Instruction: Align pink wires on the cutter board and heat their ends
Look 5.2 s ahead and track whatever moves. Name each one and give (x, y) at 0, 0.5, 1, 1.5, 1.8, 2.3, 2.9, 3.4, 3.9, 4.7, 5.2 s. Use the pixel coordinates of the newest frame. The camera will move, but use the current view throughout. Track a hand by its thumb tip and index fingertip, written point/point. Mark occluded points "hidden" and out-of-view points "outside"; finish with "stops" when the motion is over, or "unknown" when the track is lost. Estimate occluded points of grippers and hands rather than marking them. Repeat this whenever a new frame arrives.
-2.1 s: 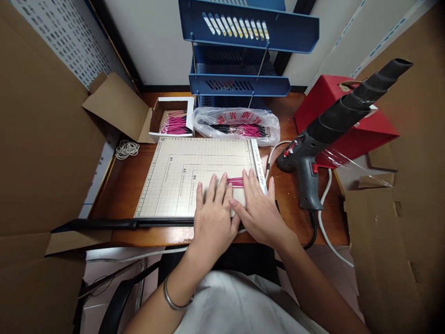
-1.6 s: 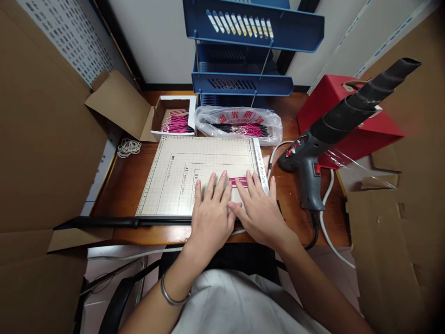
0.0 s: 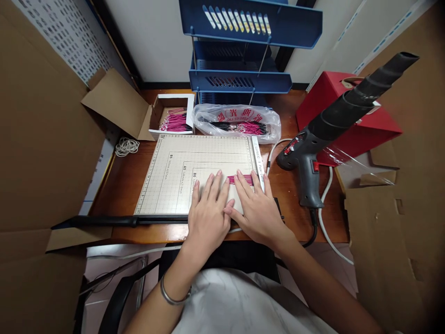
bunch of pink wires with black tips: (236, 179) (238, 179) (239, 179) (236, 179) (234, 179) (230, 180) (239, 180) (246, 180) stops
left hand: (230, 200)/(230, 179) (234, 193)/(233, 171) (238, 203)/(237, 181) (246, 196)/(246, 172) (245, 200)/(248, 175) (249, 203)/(250, 175) (248, 200)/(251, 173) (249, 194)/(245, 173) stops
right hand: (223, 207)/(234, 177) (224, 206)/(234, 176) (224, 207)/(235, 177) (227, 206)/(237, 175) (228, 204)/(238, 175) (226, 205)/(236, 175) (229, 198)/(242, 170) (255, 171)/(256, 165) (257, 173)/(255, 159) (257, 179)/(256, 163) (256, 176)/(257, 161)

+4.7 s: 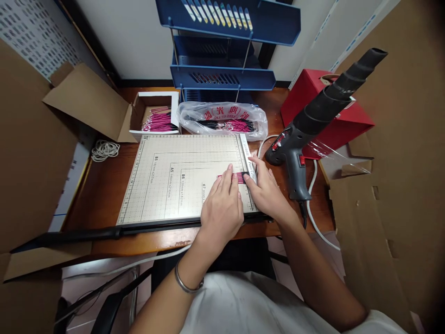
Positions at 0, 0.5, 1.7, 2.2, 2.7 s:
left hand: (238, 194)/(236, 173) (239, 194)/(237, 174) (239, 194)/(238, 174) (241, 196)/(241, 174) (205, 184)/(205, 186)
right hand: (247, 177)/(245, 161) (246, 174)/(247, 159) (300, 169)/(302, 161) (296, 175)/(297, 155) (320, 125)/(275, 125)

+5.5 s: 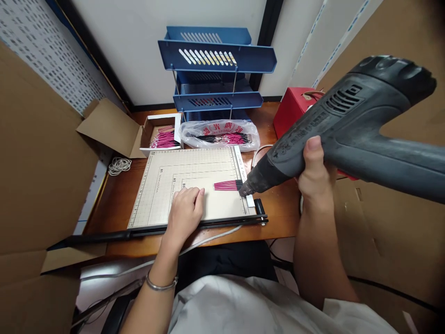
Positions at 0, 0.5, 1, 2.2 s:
left hand: (202, 191)/(198, 206) (202, 191)/(197, 206) (201, 191)/(195, 206) (224, 197)/(221, 178)

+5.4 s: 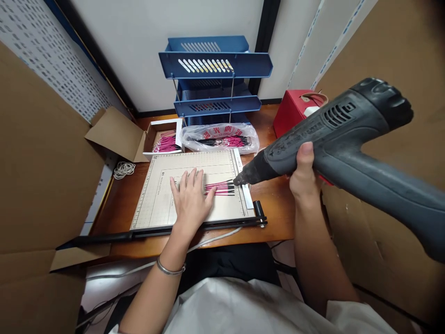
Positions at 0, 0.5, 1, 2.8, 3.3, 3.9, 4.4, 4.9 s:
dark gray heat gun: hidden hidden (318, 137) (313, 135) (287, 149) (279, 146) (284, 144) (286, 147)
left hand: (213, 187)/(204, 172) (213, 186)/(204, 171) (216, 185)/(207, 169) (226, 211)/(223, 190) (258, 205)/(257, 202) (252, 197)/(248, 195) (227, 194)/(222, 199) (225, 196)/(218, 203)

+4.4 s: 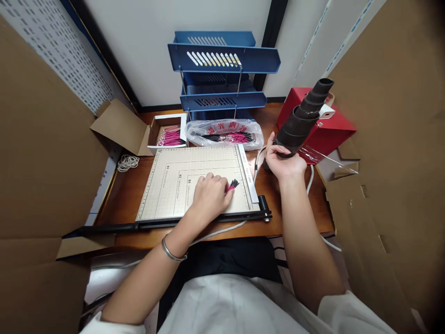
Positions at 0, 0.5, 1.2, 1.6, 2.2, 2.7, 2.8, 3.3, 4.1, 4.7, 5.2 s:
bunch of pink wires with black tips: (230, 186) (229, 189) (224, 191) (211, 180) (173, 136) (173, 134) (173, 135) (171, 137) hidden hidden hidden
left hand: (231, 188)/(226, 192) (229, 190)/(222, 196) (228, 195)/(220, 190) (202, 180)/(201, 184) (168, 150)/(164, 150) (170, 139)/(169, 137) (172, 139)/(172, 137) (172, 138)/(175, 136) (239, 143)/(239, 136) (233, 139)/(238, 140) (230, 137)/(234, 137)
right hand: (291, 149)/(283, 135) (294, 153)/(280, 140) (241, 192)/(234, 188) (264, 193)/(263, 192) (272, 196)/(271, 199) (272, 197)/(272, 199) (272, 197)/(273, 199) (271, 198)/(270, 201) (268, 199)/(268, 201) stops

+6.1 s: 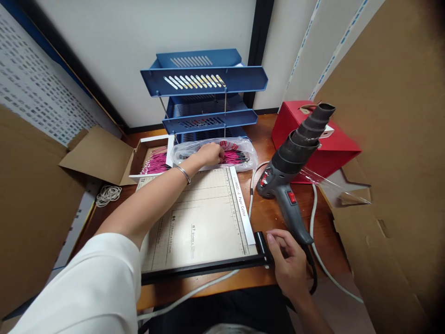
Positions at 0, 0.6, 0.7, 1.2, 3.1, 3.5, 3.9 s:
bunch of pink wires with black tips: hidden (235, 153) (236, 153) (235, 153) (221, 225) stops
left hand: (221, 160)/(222, 160) (231, 161)/(233, 161) (231, 160)/(232, 161) (228, 156)/(230, 159) (213, 233)/(218, 223) (212, 230)/(217, 228) (210, 231)/(217, 228)

